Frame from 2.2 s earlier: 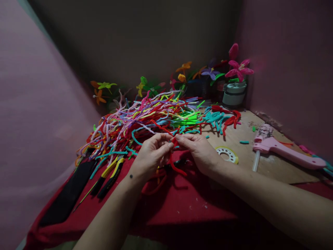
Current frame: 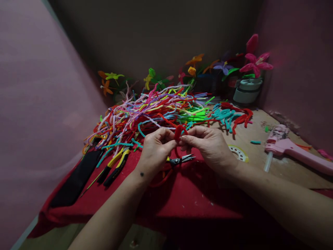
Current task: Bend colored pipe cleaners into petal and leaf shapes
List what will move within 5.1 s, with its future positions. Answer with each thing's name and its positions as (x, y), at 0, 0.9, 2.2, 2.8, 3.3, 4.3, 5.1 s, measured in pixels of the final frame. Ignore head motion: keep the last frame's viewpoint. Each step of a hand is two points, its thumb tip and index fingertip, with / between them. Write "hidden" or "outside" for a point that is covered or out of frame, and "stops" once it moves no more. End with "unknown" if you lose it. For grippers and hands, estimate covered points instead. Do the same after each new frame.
red pipe cleaner petal: (178, 133) (182, 131) (189, 142) (185, 138) (186, 140) (188, 142) (187, 134)
left hand: (180, 142)/(177, 141) (183, 140)/(183, 140) (190, 148)/(184, 153) (189, 149)/(182, 149) (186, 151)/(180, 152) (192, 149)/(182, 154) (188, 141)/(185, 150)
right hand: (182, 136)/(183, 140) (184, 134)/(182, 135) (187, 132)/(193, 136) (187, 131)/(188, 135) (188, 131)/(190, 136) (187, 133)/(192, 138) (191, 124)/(189, 134)

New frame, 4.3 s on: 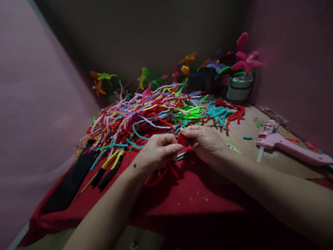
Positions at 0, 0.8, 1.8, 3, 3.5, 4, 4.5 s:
red pipe cleaner petal: (182, 140) (180, 132) (178, 134) (179, 132) stops
left hand: (186, 147)/(176, 152) (182, 139)/(179, 149) (177, 140)/(180, 150) (181, 141)/(177, 153) (177, 139)/(179, 148) (178, 137)/(175, 142) (178, 138)/(174, 144)
right hand: (180, 131)/(186, 136) (184, 122)/(182, 132) (182, 126)/(178, 126) (176, 133)/(178, 141) (177, 131)/(178, 138) (173, 137)/(174, 138) (177, 137)/(181, 143)

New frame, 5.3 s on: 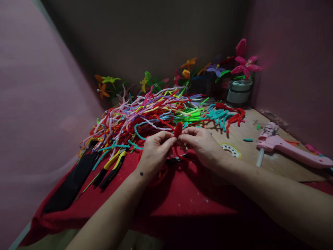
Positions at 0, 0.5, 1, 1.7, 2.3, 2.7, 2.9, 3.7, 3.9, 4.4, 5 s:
red pipe cleaner petal: (178, 131) (180, 131) (182, 134) (179, 132) (176, 135) (175, 133) (177, 133) (177, 144) (175, 142) (181, 132) (185, 128)
left hand: (177, 139)/(178, 141) (177, 142)/(179, 144) (177, 143)/(179, 145) (178, 138)/(178, 140) (176, 142)/(178, 142) (178, 141)/(177, 141) (175, 137)/(173, 133) (177, 141)/(181, 141) (174, 134)/(178, 137) (178, 141)/(178, 144) (189, 143)/(188, 150)
right hand: (181, 139)/(182, 141) (183, 140)/(181, 142) (183, 142)/(184, 145) (182, 139)/(182, 142) (179, 143)/(181, 143) (177, 142)/(179, 141) (176, 141)/(178, 143) (178, 152)/(182, 153) (175, 149)/(180, 152) (180, 138)/(187, 144) (180, 131)/(186, 136)

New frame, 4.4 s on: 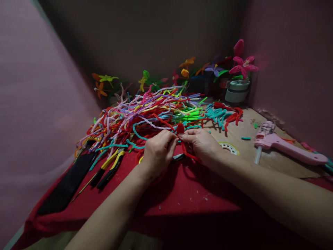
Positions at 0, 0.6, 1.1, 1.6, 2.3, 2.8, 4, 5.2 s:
red pipe cleaner petal: (181, 131) (184, 127) (189, 122) (184, 127) (173, 139) (172, 136) (172, 139) (172, 142)
left hand: (177, 140)/(177, 143) (188, 142)/(187, 149) (192, 143)/(188, 151) (192, 146)/(188, 153) (173, 132)/(173, 136) (178, 138)/(178, 137) (178, 144)/(177, 142) (171, 134)/(170, 139)
right hand: (179, 137)/(186, 142) (179, 129)/(185, 135) (184, 126)/(190, 130) (180, 129)/(186, 136) (178, 150)/(180, 151) (176, 148)/(179, 152) (178, 149)/(178, 154) (172, 148)/(173, 150)

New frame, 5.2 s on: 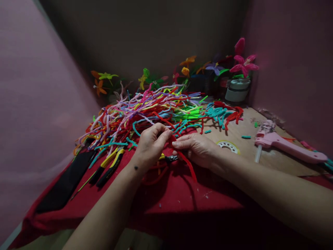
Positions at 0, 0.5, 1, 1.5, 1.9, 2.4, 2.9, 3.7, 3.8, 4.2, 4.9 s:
red pipe cleaner petal: (172, 140) (174, 141) (174, 141) (175, 138) (175, 139) (174, 134) (174, 135) (176, 136) (176, 136) (181, 125) (189, 122)
left hand: (172, 132)/(171, 137) (178, 137)/(177, 142) (177, 136)/(171, 141) (176, 132)/(177, 133) (175, 136)/(176, 141) (175, 132)/(172, 141) (173, 135)/(175, 140) (179, 135)/(179, 139) (179, 136)/(179, 140) (174, 128)/(174, 133) (159, 162)/(160, 159)
right hand: (173, 146)/(174, 147) (172, 147)/(175, 153) (171, 147)/(175, 152) (173, 142)/(177, 147) (173, 147)/(180, 154) (175, 141)/(177, 147) (175, 140)/(178, 149) (173, 145)/(178, 151) (174, 145)/(179, 152) (178, 131)/(179, 133) (182, 127)/(187, 129)

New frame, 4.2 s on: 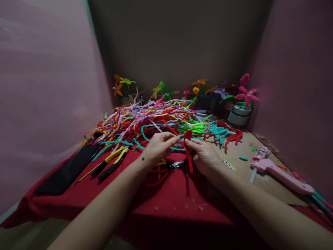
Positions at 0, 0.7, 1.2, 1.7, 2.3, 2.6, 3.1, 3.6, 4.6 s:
red pipe cleaner petal: (188, 136) (195, 135) (198, 131) (194, 132) (192, 136) (191, 137) (192, 135) (186, 139) (184, 143)
scissors with yellow and red handles: (171, 165) (169, 166) (160, 151) (169, 146) (172, 147) (171, 149) (165, 155) (175, 156) (175, 156)
left hand: (181, 138)/(180, 142) (162, 166)/(162, 164) (154, 164)/(155, 155) (163, 153)/(173, 143) (168, 155)/(175, 147) (163, 156)/(166, 155) (157, 159)/(158, 157) (188, 144)/(184, 141) (182, 145)/(182, 149)
right hand: (184, 141)/(184, 143) (188, 138)/(192, 141) (193, 134)/(195, 137) (191, 138)/(193, 140) (188, 143)/(189, 144) (186, 145)/(187, 144) (187, 139)/(189, 144) (188, 137)/(185, 137) (188, 136)/(187, 141)

